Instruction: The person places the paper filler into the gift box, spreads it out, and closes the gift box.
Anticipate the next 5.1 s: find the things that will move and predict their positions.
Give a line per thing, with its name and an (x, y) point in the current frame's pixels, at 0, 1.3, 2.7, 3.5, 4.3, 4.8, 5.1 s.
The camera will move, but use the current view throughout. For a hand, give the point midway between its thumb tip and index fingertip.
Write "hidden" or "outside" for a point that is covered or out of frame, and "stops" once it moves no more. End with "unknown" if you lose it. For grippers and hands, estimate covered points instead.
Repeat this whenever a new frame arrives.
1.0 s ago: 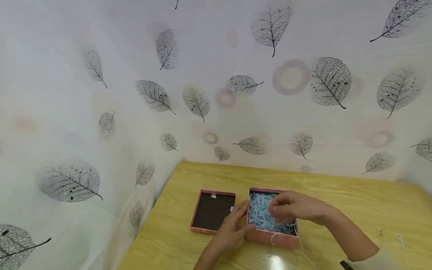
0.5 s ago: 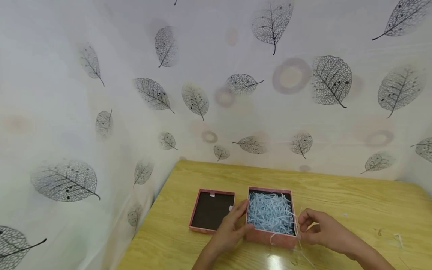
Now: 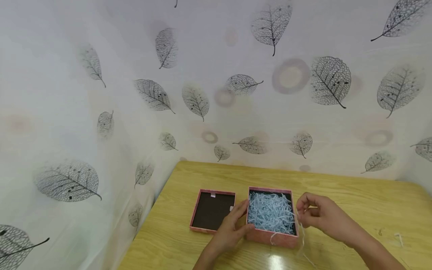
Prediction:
right hand: (297, 215) (257, 225) (266, 216) (265, 207) (292, 194) (313, 211) (312, 212)

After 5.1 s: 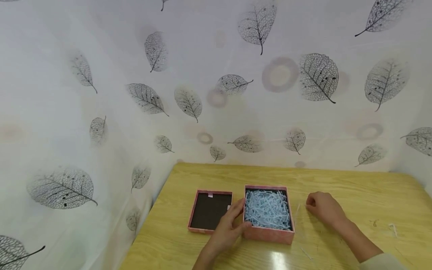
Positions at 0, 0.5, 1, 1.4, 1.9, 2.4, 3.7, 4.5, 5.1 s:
pink gift box base: (268, 217) (268, 217) (268, 217) (268, 217) (268, 216) (282, 211) (279, 220) stops
pink gift box lid: (211, 211) (211, 211) (211, 211) (211, 211) (211, 211) (211, 211) (210, 213) (272, 194) (285, 191)
blue shredded paper filler: (267, 209) (267, 209) (267, 209) (267, 209) (267, 209) (282, 204) (278, 211) stops
right hand: (307, 207) (299, 192) (286, 175) (274, 195) (285, 203) (302, 202) (230, 210) (294, 193) (322, 192)

